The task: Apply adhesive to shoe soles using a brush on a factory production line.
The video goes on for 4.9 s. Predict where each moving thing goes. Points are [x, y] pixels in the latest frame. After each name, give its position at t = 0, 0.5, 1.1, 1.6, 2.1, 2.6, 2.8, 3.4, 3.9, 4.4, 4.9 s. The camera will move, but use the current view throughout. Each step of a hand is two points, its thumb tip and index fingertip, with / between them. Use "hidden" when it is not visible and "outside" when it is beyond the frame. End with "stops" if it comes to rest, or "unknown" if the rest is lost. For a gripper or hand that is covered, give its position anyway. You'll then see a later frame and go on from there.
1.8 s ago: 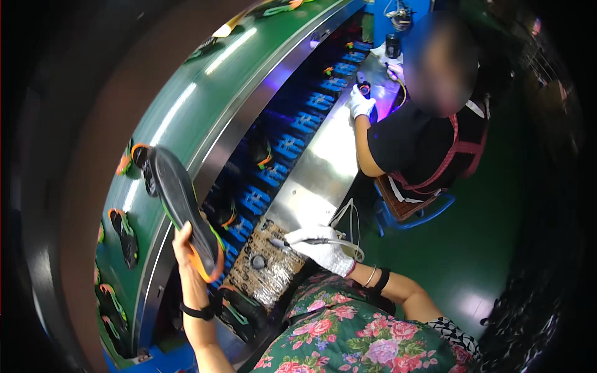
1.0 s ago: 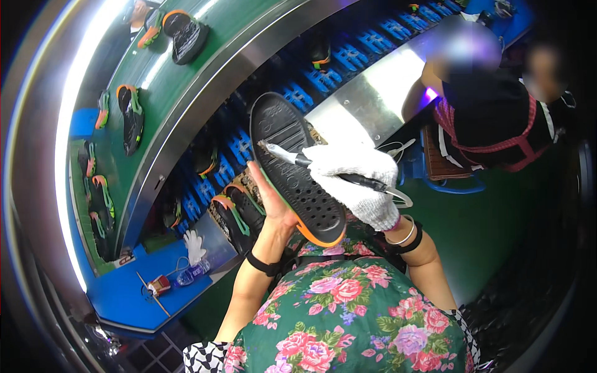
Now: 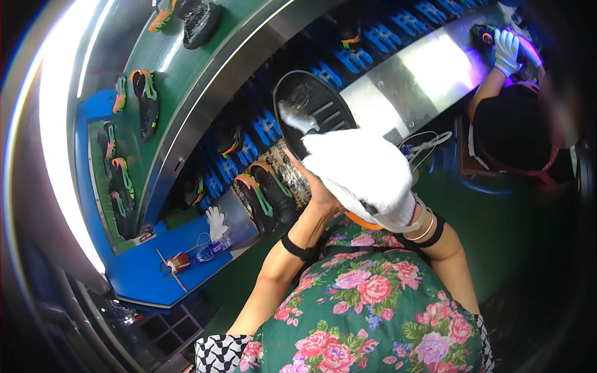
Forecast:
black shoe sole with orange and green trim: [319, 126] [320, 123] [314, 130] [309, 134] [305, 131] [304, 127] [304, 126] [304, 123] stops
glue brush with feed tube: [319, 145] [332, 147] [329, 167] [337, 161] [341, 177] [357, 176] [355, 175] [368, 178] [368, 184] [371, 184] [377, 185]
left hand: [288, 157]/[338, 135] [292, 152]/[342, 135] [288, 153]/[337, 137] [277, 149]/[342, 136] [274, 142]/[337, 130] [262, 145]/[327, 119] [261, 141]/[326, 116] [264, 135]/[330, 118] [261, 137]/[328, 115] [260, 134]/[325, 111] [271, 131]/[330, 119]
right hand: [335, 175]/[324, 152] [346, 168]/[338, 157] [343, 190]/[333, 180] [349, 187]/[340, 175] [352, 198]/[343, 186] [366, 192]/[360, 180] [361, 196]/[355, 187] [374, 190]/[373, 182] [374, 197]/[372, 192] [377, 195]/[375, 187] [384, 196]/[382, 189]

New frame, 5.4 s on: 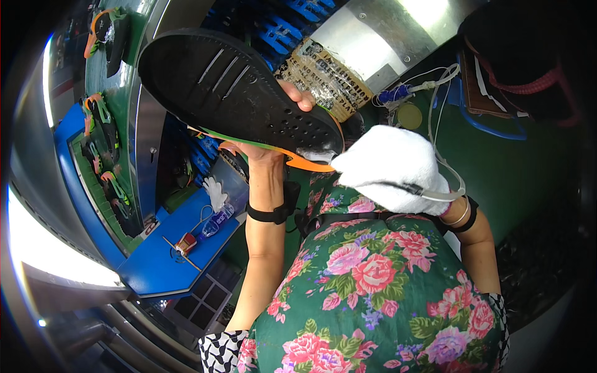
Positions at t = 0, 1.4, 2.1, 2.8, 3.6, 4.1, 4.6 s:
black shoe sole with orange and green trim: [239, 97] [248, 89] [250, 85] [282, 65] [351, 64] [371, 85] [341, 78]
glue brush with feed tube: [345, 170] [356, 161] [362, 155] [357, 164] [362, 149] [367, 159] [400, 59]
left hand: [212, 115]/[274, 86] [205, 118]/[272, 70] [209, 109]/[279, 71] [204, 88]/[309, 50] [286, 30]/[368, 57] [353, 44]/[381, 75] [310, 54]/[362, 64]
right hand: [357, 182]/[349, 179] [366, 183]/[356, 178] [372, 176]/[364, 174] [375, 189]/[364, 185] [385, 176]/[371, 173] [392, 181]/[375, 186] [402, 67]/[393, 51]

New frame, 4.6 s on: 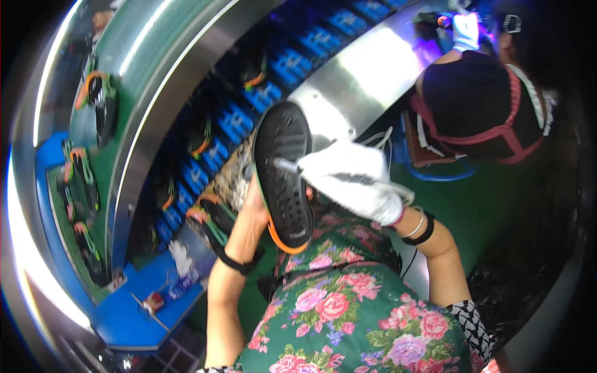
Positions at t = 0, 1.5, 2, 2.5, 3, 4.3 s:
black shoe sole with orange and green trim: [284, 175] [273, 178] [275, 156] [267, 164] [259, 159] [250, 160]
glue brush with feed tube: [317, 173] [314, 204] [281, 192] [302, 179] [288, 215] [305, 230]
left hand: [261, 155]/[300, 163] [241, 184]/[291, 165] [265, 180]/[299, 168] [243, 172]/[301, 149] [236, 171]/[298, 144] [218, 168]/[270, 133]
right hand: [319, 177]/[312, 168] [319, 222]/[311, 213] [300, 220]/[281, 204] [309, 208]/[300, 199] [301, 232]/[290, 228] [316, 241]/[308, 241]

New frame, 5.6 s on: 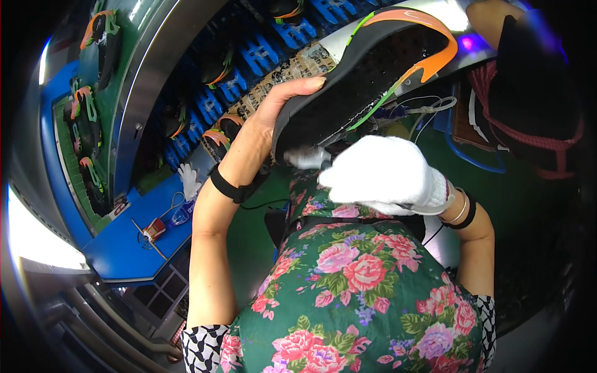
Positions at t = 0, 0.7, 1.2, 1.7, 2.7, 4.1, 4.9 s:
black shoe sole with orange and green trim: [364, 82] [321, 87] [308, 92] [241, 97] [155, 9] hidden hidden
glue brush with feed tube: [334, 166] [373, 131] [356, 179] [435, 139] [411, 131] [413, 97] [417, 114]
left hand: [305, 77]/[339, 82] [284, 82]/[323, 75] [275, 88]/[319, 82] [214, 142]/[263, 77] [78, 111]/outside unknown
right hand: [349, 197]/[332, 183] [366, 139]/[360, 136] [346, 184]/[335, 183] [444, 146]/[452, 141] [410, 136]/[407, 124] [407, 98]/[404, 92] [407, 112]/[407, 106]

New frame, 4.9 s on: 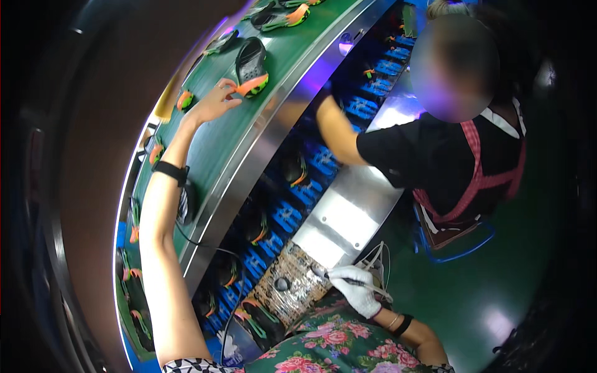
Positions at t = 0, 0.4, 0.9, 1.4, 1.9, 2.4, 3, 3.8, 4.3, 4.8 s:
glue brush with feed tube: [341, 278] [343, 278] [338, 273] [328, 267] [277, 273] [267, 287] [250, 291] [242, 306] [246, 299] [244, 312]
black shoe sole with orange and green trim: [250, 67] [221, 159] [223, 151] [262, 305] [272, 295] [259, 304] [248, 299] [255, 289] [260, 290] [255, 280]
left hand: [241, 99]/[237, 90] [215, 193]/[215, 193] [218, 163]/[201, 148] [262, 320]/[264, 301] [277, 311]/[299, 281] [246, 294]/[283, 287] [237, 292]/[253, 286] [239, 298]/[273, 279] [245, 296]/[277, 279] [243, 293]/[273, 280]
right hand: [333, 281]/[331, 278] [338, 281]/[335, 274] [335, 276]/[332, 269] [329, 269]/[325, 265] [286, 278]/[277, 269] [272, 296]/[268, 283] [255, 297]/[249, 293] [257, 319]/[244, 310] [257, 320]/[245, 309] [253, 325]/[241, 321]

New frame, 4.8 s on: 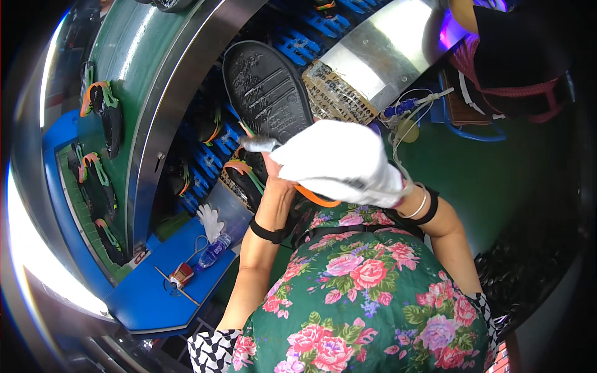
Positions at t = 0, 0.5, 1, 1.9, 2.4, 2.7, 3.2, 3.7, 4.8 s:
glue brush with feed tube: [289, 154] [300, 138] [308, 174] [336, 165] [341, 166] [344, 163] [351, 159] [351, 161] [357, 163]
black shoe sole with orange and green trim: [275, 110] [269, 109] [256, 110] [256, 109] [256, 98] [260, 92] [264, 84] [267, 79] [272, 80]
left hand: [251, 135]/[287, 117] [231, 128]/[301, 111] [219, 137]/[286, 106] [207, 142]/[283, 98] [207, 133]/[287, 82] [208, 126]/[297, 86] [208, 121]/[306, 85] [208, 118]/[304, 79] [228, 114]/[316, 83]
right hand: [305, 180]/[286, 172] [306, 171]/[293, 161] [320, 195]/[308, 187] [347, 181]/[342, 172] [353, 182]/[346, 175] [357, 178]/[351, 170] [361, 175]/[357, 169] [361, 185]/[353, 177] [371, 186]/[361, 183]

